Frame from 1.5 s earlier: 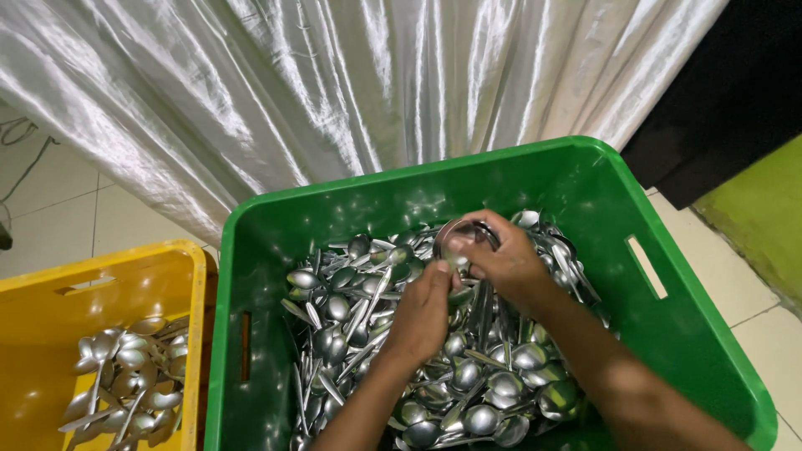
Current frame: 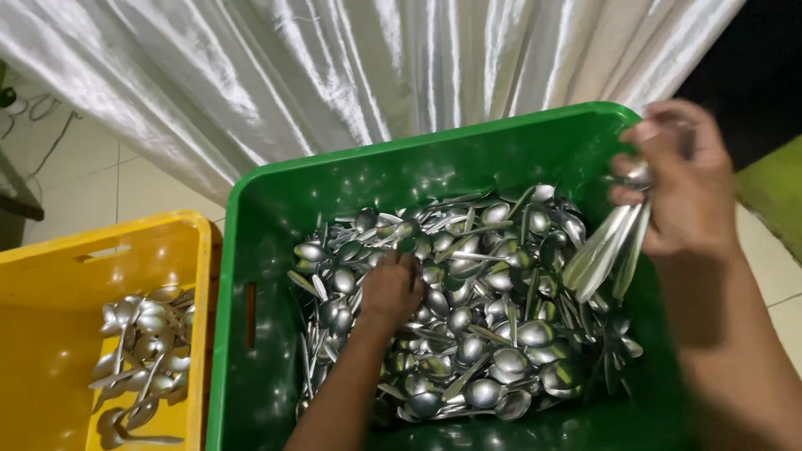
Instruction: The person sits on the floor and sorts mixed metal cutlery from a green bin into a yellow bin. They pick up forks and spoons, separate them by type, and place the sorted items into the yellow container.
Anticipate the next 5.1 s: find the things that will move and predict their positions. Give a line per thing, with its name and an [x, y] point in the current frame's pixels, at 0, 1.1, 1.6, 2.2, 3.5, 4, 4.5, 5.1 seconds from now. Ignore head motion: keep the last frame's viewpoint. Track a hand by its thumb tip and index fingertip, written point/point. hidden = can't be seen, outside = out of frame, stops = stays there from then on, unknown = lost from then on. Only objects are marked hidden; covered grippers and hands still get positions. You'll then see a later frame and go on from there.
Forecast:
bunch of metal spoons: [630, 215] [559, 256] [570, 221] [611, 215] [611, 226] [628, 227] [611, 234] [628, 224]
metal spoon: hidden [488, 237] [453, 199] hidden hidden hidden hidden hidden
metal spoon: hidden hidden hidden hidden hidden [480, 270] [579, 243] hidden
left hand: [415, 279]/[406, 261] [449, 291]/[451, 301] [425, 257]/[439, 270] [476, 246]/[474, 251] [501, 249]/[492, 244] [480, 234]/[475, 236] [535, 164]/[539, 170] [493, 202]/[484, 206]
right hand: [641, 133]/[652, 110] [524, 206]/[518, 180] [599, 158]/[592, 152] [622, 166]/[640, 140] [645, 169]/[641, 148] [604, 166]/[611, 159] [608, 167]/[602, 156] [611, 160]/[606, 146]

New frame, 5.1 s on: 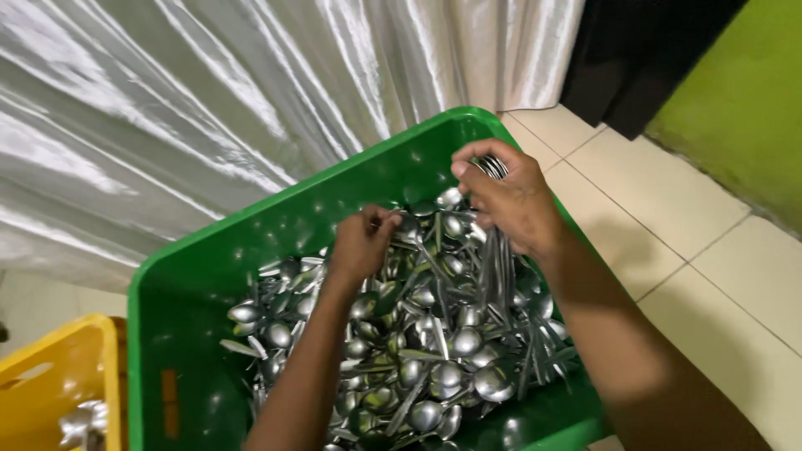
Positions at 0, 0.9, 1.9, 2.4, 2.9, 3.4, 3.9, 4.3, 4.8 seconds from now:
bunch of metal spoons: [494, 225] [471, 255] [467, 243] [408, 283] [448, 246] [464, 219] [475, 231] [473, 250] [445, 255]
metal spoon: [426, 254] [403, 292] hidden hidden hidden hidden hidden hidden hidden
metal spoon: hidden hidden hidden hidden hidden hidden [439, 286] [357, 218] [427, 228]
left hand: [396, 222]/[393, 227] [384, 225]/[374, 230] [439, 347]/[428, 307] [397, 287]/[401, 269] [459, 331]/[452, 307] [493, 290]/[492, 274] [441, 271]/[438, 271] [361, 220]/[361, 209] [431, 244]/[428, 238]
right hand: [461, 171]/[457, 158] [439, 199]/[436, 181] [433, 190]/[437, 182] [398, 304]/[377, 265] [428, 235]/[398, 207] [431, 196]/[431, 179] [428, 217]/[426, 199] [423, 218]/[425, 200] [437, 187]/[442, 191]

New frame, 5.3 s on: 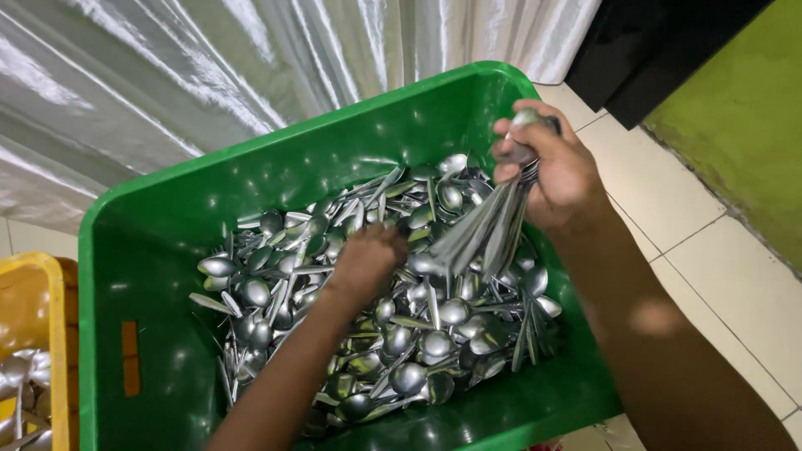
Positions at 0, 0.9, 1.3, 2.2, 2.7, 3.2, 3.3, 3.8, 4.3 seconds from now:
bunch of metal spoons: [508, 194] [521, 180] [512, 191] [511, 189] [519, 179] [528, 195] [528, 201] [515, 223] [531, 218]
metal spoon: hidden hidden [380, 187] [486, 175] [513, 168] hidden hidden hidden hidden
metal spoon: hidden hidden hidden hidden hidden [437, 213] [422, 214] [471, 202] [551, 237]
left hand: [395, 252]/[398, 242] [445, 253]/[433, 220] [343, 195]/[347, 192] [438, 215]/[448, 191] [398, 190]/[415, 203] [404, 194]/[402, 202] [391, 191]/[389, 191] [440, 176]/[442, 167] [485, 141]/[503, 128]
right hand: [514, 121]/[525, 103] [547, 108]/[542, 83] [538, 101]/[524, 90] [542, 111]/[529, 96] [556, 121]/[559, 96] [540, 113]/[542, 92] [531, 113]/[532, 98] [473, 186]/[478, 155] [523, 158]/[521, 140]

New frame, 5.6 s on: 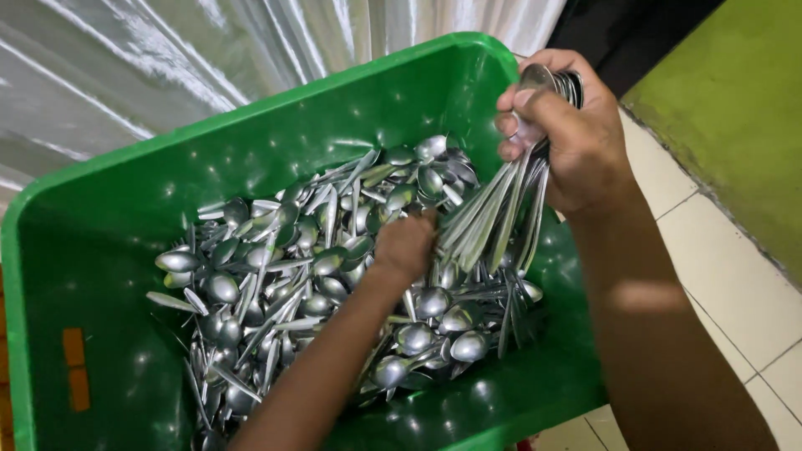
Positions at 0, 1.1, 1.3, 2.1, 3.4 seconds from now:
bunch of metal spoons: [520, 169] [518, 157] [524, 158] [531, 161] [558, 150]
metal spoon: hidden [484, 161] [530, 164] hidden hidden
left hand: [418, 246]/[420, 222] [452, 223]/[444, 247] [428, 192]/[442, 233] [452, 250]/[421, 259] [437, 237]/[447, 226]
right hand: [525, 99]/[528, 67] [517, 103]/[519, 63] [542, 87]/[537, 58] [528, 89]/[537, 65] [603, 62]/[612, 38]

